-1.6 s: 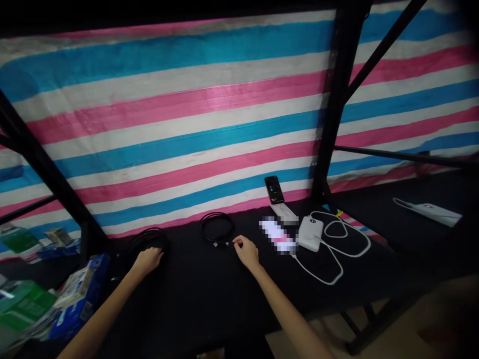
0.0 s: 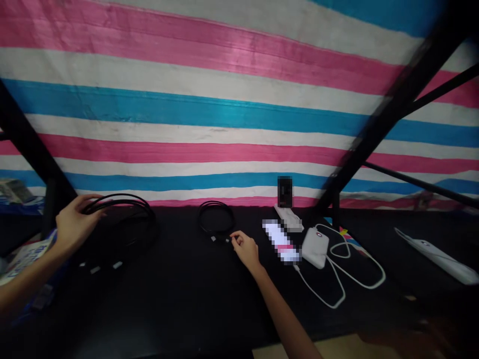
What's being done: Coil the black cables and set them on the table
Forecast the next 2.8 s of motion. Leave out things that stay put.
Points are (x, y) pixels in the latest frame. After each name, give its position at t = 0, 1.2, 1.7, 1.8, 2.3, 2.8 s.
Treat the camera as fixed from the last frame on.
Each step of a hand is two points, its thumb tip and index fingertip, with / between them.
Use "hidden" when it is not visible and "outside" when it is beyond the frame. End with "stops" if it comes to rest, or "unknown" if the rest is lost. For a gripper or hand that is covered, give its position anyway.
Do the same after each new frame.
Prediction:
large coiled black cable: (120, 225) hidden hidden hidden (213, 281) (210, 291)
right hand: (234, 238)/(231, 238) (233, 278)/(228, 276) (232, 281)/(226, 279) (229, 279)/(225, 274) (237, 266)/(228, 260) (229, 271)/(229, 270)

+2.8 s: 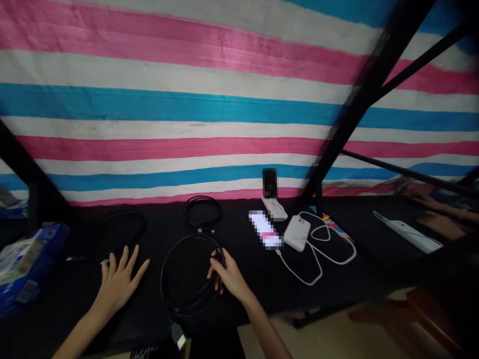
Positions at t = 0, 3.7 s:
large coiled black cable: (192, 276) (200, 241)
left hand: (129, 273)/(146, 260) (182, 244)/(173, 234)
right hand: (210, 256)/(212, 256) (222, 249)/(204, 255)

